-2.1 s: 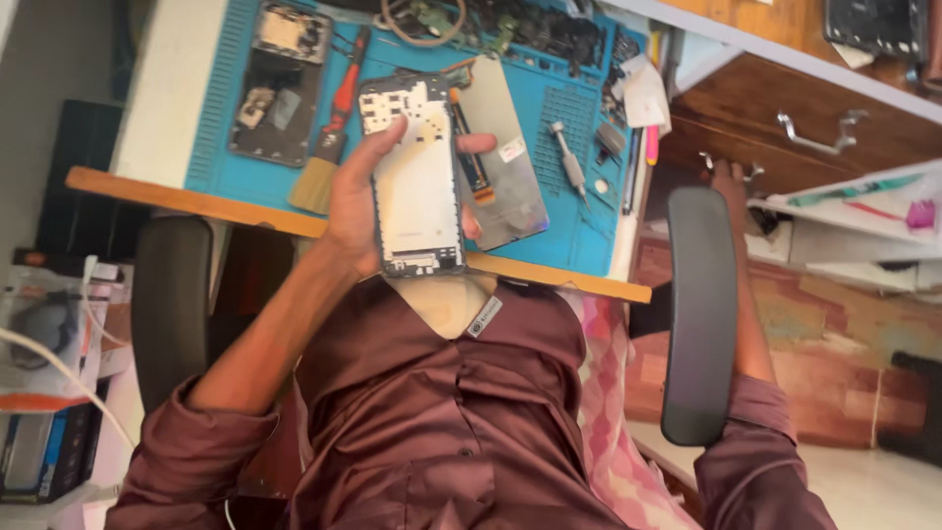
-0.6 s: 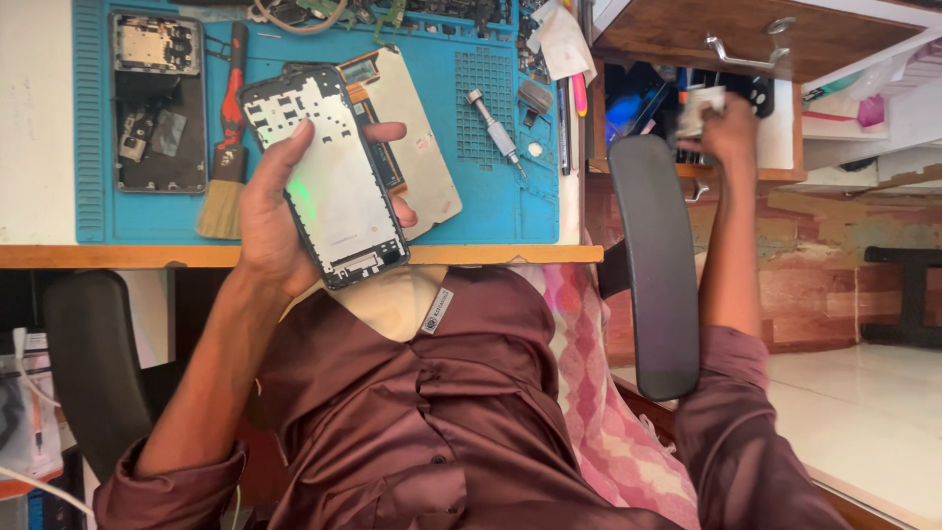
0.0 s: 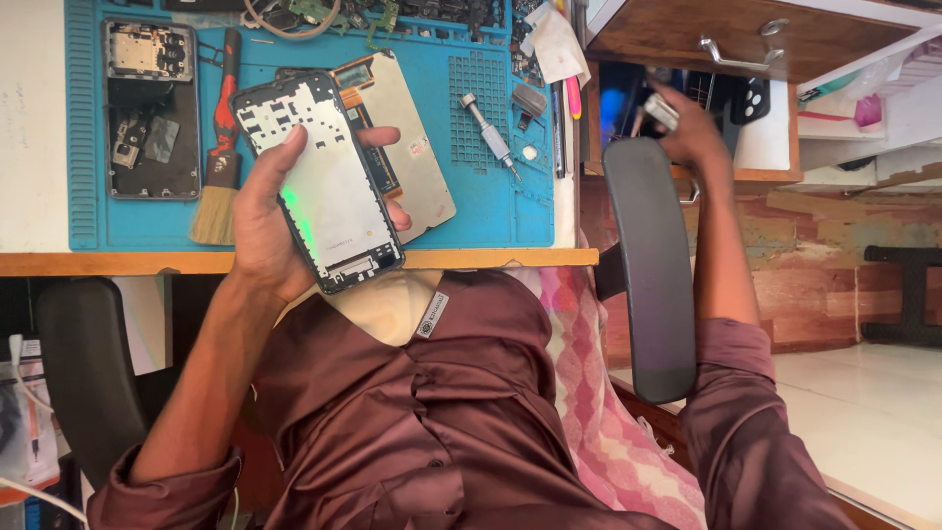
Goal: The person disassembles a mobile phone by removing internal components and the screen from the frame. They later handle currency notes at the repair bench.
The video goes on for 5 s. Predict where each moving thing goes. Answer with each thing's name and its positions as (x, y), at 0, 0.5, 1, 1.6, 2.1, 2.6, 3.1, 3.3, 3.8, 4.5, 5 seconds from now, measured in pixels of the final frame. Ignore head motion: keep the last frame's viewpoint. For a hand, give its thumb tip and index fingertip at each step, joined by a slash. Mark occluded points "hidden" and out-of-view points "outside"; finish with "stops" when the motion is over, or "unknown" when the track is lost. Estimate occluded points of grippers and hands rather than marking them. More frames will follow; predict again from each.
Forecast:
phone frame with silver backplate: (318, 180) (307, 178) (348, 183) (365, 151) (268, 179) stops
bunch of rupee banknotes: (661, 112) (638, 104) (662, 103) (733, 73) (479, 159) (385, 161) (379, 193) (397, 207) (391, 193) (370, 172) (407, 190)
left hand: (290, 126)/(369, 124) (290, 126)/(380, 129) (359, 139)/(427, 153) (412, 124)/(391, 114) (395, 138)/(379, 94) (360, 196)/(291, 66) (339, 166)/(345, 156) (411, 217)/(412, 193) (385, 191)/(400, 191) (323, 152)/(353, 140) (359, 171)/(378, 148)
right hand: (643, 143)/(648, 96) (619, 125)/(626, 92) (665, 100)/(670, 93) (739, 48)/(743, 50) (459, 135)/(471, 113) (444, 113)/(415, 89) (420, 162)/(409, 151) (417, 156)/(412, 145) (411, 184)/(426, 136) (450, 174)/(443, 176) (444, 154)/(459, 134)

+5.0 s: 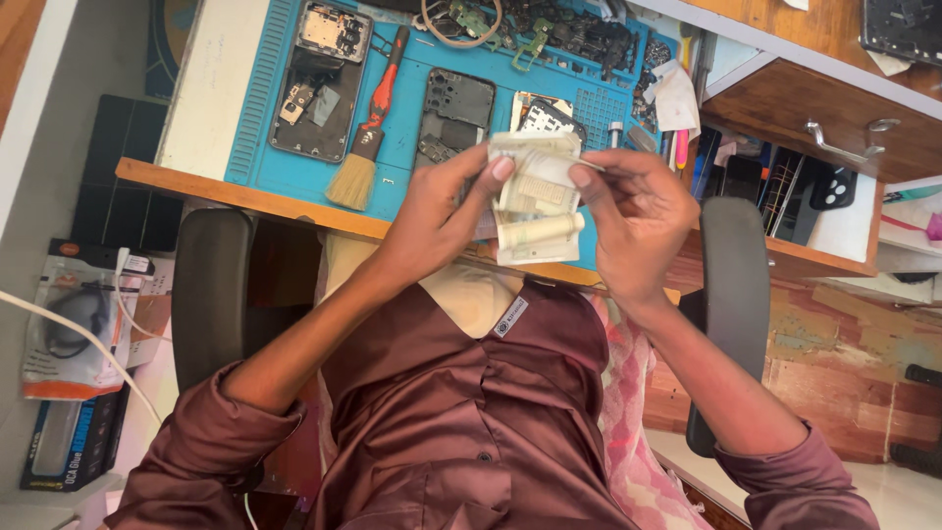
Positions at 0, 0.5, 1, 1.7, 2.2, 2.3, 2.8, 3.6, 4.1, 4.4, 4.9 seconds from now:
bunch of rupee banknotes: (536, 196) (505, 167) (491, 163) (525, 201) (502, 186) (517, 208) (555, 163) (522, 181) (529, 182) (533, 205) (530, 175)
left hand: (506, 168)/(518, 152) (477, 139)/(489, 131) (455, 124)/(466, 122) (504, 166)/(510, 157) (483, 148)/(482, 147) (497, 167)/(493, 154) (492, 155)/(457, 73) (499, 162)/(496, 117) (487, 152)/(477, 104) (516, 186)/(510, 134) (474, 136)/(477, 102)
right hand: (580, 172)/(597, 158) (537, 221)/(552, 203) (563, 218)/(556, 236) (570, 180)/(582, 170) (547, 208)/(536, 203) (527, 211)/(539, 196) (586, 159)/(593, 133) (543, 188)/(544, 188) (583, 176)/(572, 181) (555, 187)/(562, 178) (574, 173)/(579, 173)

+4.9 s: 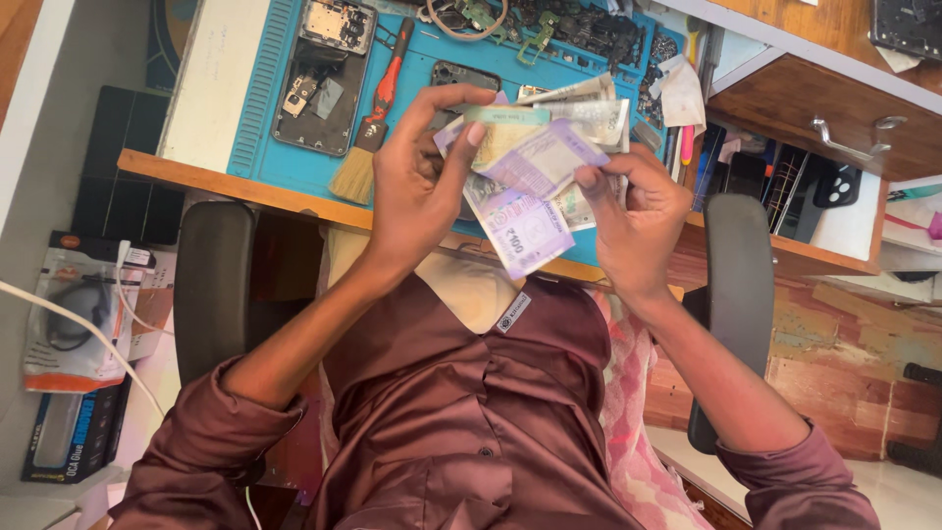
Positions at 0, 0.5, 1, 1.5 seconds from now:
bunch of rupee banknotes: (536, 172) (542, 184) (558, 242) (540, 190)
left hand: (480, 132)/(484, 97) (469, 167)/(504, 155) (546, 241)/(559, 224) (498, 180)/(526, 139)
right hand: (580, 170)/(585, 171) (579, 176)/(581, 159) (572, 194)/(578, 191) (576, 183)/(555, 180)

